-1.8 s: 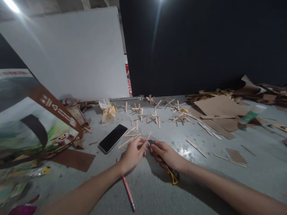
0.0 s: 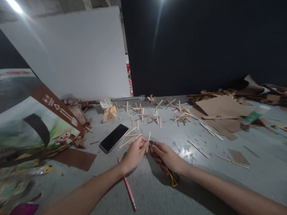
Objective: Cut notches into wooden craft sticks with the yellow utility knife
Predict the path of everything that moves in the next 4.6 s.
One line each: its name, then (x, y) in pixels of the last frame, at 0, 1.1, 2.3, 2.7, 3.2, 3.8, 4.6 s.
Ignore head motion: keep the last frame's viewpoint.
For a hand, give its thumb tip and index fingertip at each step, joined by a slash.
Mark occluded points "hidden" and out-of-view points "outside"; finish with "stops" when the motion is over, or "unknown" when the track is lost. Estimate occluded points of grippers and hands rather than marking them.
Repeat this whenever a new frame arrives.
left hand: (150, 142)/(147, 146) (150, 141)/(147, 146) (149, 140)/(144, 149) (149, 140)/(142, 149) (149, 139)/(143, 148) (148, 138)/(144, 148) (149, 140)/(146, 151)

